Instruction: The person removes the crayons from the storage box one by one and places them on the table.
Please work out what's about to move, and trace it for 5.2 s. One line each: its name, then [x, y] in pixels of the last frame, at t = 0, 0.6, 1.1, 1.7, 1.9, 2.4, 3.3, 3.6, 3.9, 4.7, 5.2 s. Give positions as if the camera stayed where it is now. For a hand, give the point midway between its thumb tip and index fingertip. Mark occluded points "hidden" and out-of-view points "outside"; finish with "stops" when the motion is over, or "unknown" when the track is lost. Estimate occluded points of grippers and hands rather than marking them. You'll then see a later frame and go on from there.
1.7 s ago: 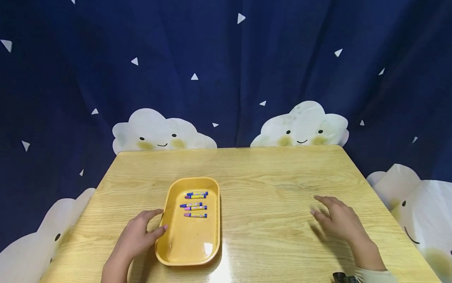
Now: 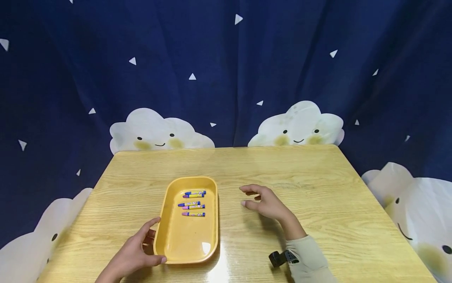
purple crayon with yellow wrapper: [194, 196] [194, 196] [194, 196] [194, 196] [194, 196] [190, 195] [186, 199] [186, 199] [186, 199] [181, 199] [183, 196]
right hand: [243, 195] [221, 187] [205, 188] [191, 189] [190, 193] [191, 194] [189, 200] [189, 201] [189, 202] [186, 198] [188, 196]

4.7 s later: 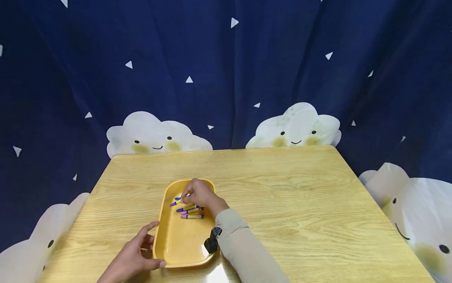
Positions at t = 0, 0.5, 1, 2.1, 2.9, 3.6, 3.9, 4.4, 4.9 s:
purple crayon with yellow wrapper: [179, 202] [181, 199] [195, 193] [232, 185] [235, 189] stops
right hand: [184, 201] [186, 199] [202, 192] [236, 184] [240, 188] [229, 179] [215, 176] [192, 177] [184, 190]

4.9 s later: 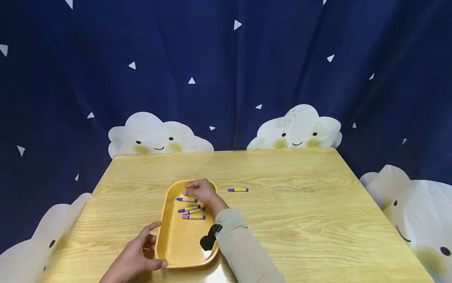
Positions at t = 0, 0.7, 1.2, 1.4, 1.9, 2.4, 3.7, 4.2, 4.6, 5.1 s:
blue crayon with yellow wrapper: [187, 200] [185, 199] [186, 200] [186, 201] [183, 198] [192, 194] [231, 190] [236, 195] [239, 198] [238, 198]
right hand: [186, 190] [188, 198] [191, 201] [192, 203] [188, 198] [197, 193] [236, 190] [242, 195] stops

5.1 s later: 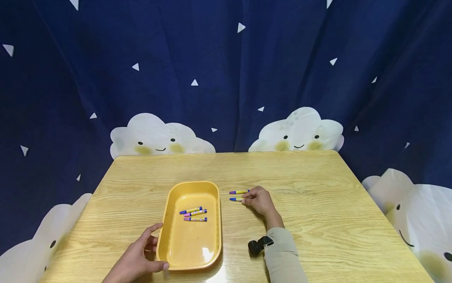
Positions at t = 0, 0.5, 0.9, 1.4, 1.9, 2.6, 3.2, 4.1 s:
right hand: [245, 200] [245, 200] [244, 191] [230, 186] [208, 189] [186, 205] [190, 204] [189, 212]

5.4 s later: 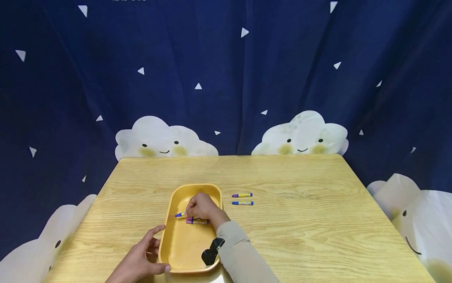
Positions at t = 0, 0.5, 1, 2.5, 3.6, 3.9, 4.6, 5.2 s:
dark blue crayon with yellow wrapper: [185, 214] [190, 208] [194, 205] [239, 203] [244, 211] stops
right hand: [189, 213] [193, 209] [198, 205] [242, 204] [248, 210] [247, 205] [232, 195] [210, 197]

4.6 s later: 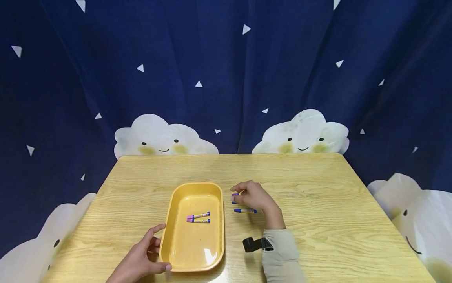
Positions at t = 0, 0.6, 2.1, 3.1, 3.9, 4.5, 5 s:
pink crayon with yellow wrapper: [198, 215] [198, 215] [193, 217] [190, 218] [188, 218] [190, 210] [198, 208]
right hand: [233, 194] [211, 196] [192, 211] [195, 216] [192, 217] [196, 209] [203, 208]

